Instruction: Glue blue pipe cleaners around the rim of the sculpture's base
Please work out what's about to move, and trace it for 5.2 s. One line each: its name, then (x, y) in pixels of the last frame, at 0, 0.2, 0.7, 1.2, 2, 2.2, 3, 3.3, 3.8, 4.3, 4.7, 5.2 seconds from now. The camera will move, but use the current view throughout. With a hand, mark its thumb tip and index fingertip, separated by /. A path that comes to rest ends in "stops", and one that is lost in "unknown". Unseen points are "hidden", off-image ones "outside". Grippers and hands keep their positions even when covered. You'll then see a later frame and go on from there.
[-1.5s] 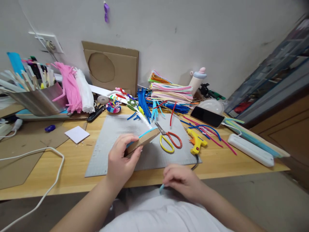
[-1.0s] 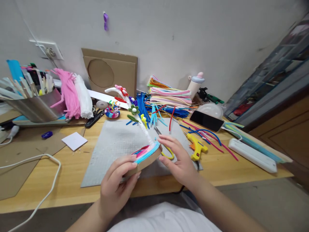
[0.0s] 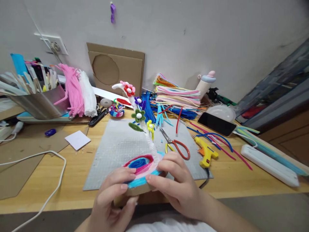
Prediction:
pipe cleaner flower sculpture on round cardboard base: (143, 170) (144, 170) (144, 168) (152, 154) (157, 145) (152, 154) (145, 163) (146, 163) (146, 165) stops
left hand: (128, 193)/(129, 186) (130, 187)/(140, 176) (119, 181)/(128, 174) (126, 169)/(132, 162) (139, 159)/(126, 138) (145, 162)/(147, 146) (124, 178)/(134, 173) (131, 177)/(134, 169) (136, 184)/(139, 180) (138, 187)/(140, 184) (138, 187)/(139, 183) (142, 188)/(144, 184)
right hand: (158, 182)/(147, 180) (155, 194)/(154, 176) (159, 169)/(155, 163) (164, 164)/(163, 155) (163, 156)/(165, 152) (160, 163)/(155, 158) (159, 166)/(156, 159) (162, 172)/(152, 167) (154, 178)/(145, 173) (156, 181)/(147, 176) (165, 188)/(159, 174) (163, 175)/(163, 181)

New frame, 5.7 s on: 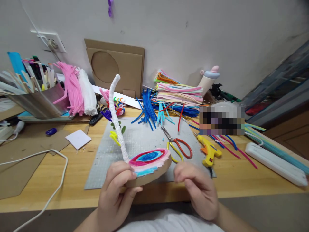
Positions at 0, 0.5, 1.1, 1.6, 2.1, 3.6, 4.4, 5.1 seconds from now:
pipe cleaner flower sculpture on round cardboard base: (146, 163) (153, 166) (150, 166) (147, 167) (147, 171) (141, 149) (142, 150) (143, 152)
left hand: (134, 182)/(135, 176) (139, 187)/(141, 184) (140, 190)/(141, 186) (140, 189)/(141, 185) (139, 188)/(144, 188) (128, 162)/(135, 155) (126, 166)/(136, 155) (130, 164)/(136, 153)
right hand: (183, 177)/(176, 184) (177, 189)/(174, 166) (163, 191)/(161, 181) (164, 188)/(157, 184) (165, 193)/(159, 183) (148, 152)/(157, 139) (189, 166)/(182, 163) (180, 165)/(176, 168)

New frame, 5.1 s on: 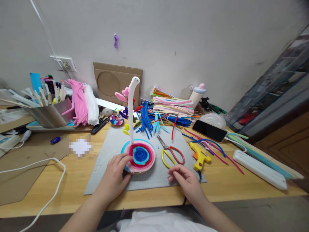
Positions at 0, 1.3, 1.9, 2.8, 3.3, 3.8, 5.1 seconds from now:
dark blue pipe cleaner: hidden hidden (166, 93) (158, 128) (143, 188) (118, 165) (99, 192)
left hand: (128, 170)/(133, 159) (125, 173)/(135, 160) (126, 173)/(135, 160) (122, 171)/(129, 159) (148, 189)/(158, 185) (120, 176)/(123, 162) (132, 180)/(143, 169)
right hand: (173, 170)/(170, 173) (140, 128)/(138, 125) (177, 85)/(173, 82) unknown

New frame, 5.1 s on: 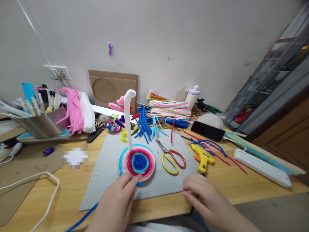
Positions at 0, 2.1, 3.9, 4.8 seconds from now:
dark blue pipe cleaner: (96, 207) (99, 205) (102, 202) (121, 186)
yellow hot glue gun: (202, 158) (220, 148) (254, 150) (177, 148)
left hand: (132, 189)/(144, 177) (142, 193)/(144, 194) (140, 189)/(143, 189) (149, 180)/(152, 170)
right hand: (186, 193)/(188, 200) (218, 155)/(214, 155) (232, 163)/(226, 158) (167, 160)/(166, 152)

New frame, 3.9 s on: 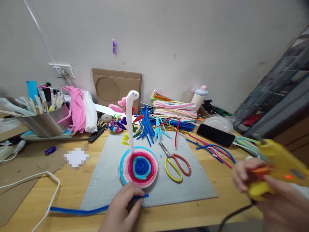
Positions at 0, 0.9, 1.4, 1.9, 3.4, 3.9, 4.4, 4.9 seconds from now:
dark blue pipe cleaner: (99, 210) (121, 196) (142, 209) (138, 190) (108, 201) (107, 201) (91, 206) (88, 206)
yellow hot glue gun: (278, 166) (182, 157) (194, 160) (192, 162) (200, 163) stops
left hand: (140, 197)/(144, 197) (151, 191)/(154, 181) unknown
right hand: (247, 177)/(239, 170) (171, 168)/(170, 159) (184, 169)/(184, 162) (181, 172)/(181, 162) unknown

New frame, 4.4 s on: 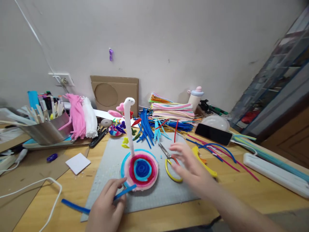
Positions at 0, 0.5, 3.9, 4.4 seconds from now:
pipe cleaner flower sculpture on round cardboard base: (140, 169) (140, 169) (135, 185) (138, 188)
dark blue pipe cleaner: (94, 209) (92, 210) (120, 206) (128, 208)
left hand: (123, 192)/(127, 179) (129, 190)/(125, 166) (110, 213)/(115, 211) (112, 209)/(114, 213)
right hand: (171, 164)/(167, 152) (153, 185)/(150, 151) (160, 192)/(151, 190) (166, 193)/(158, 193)

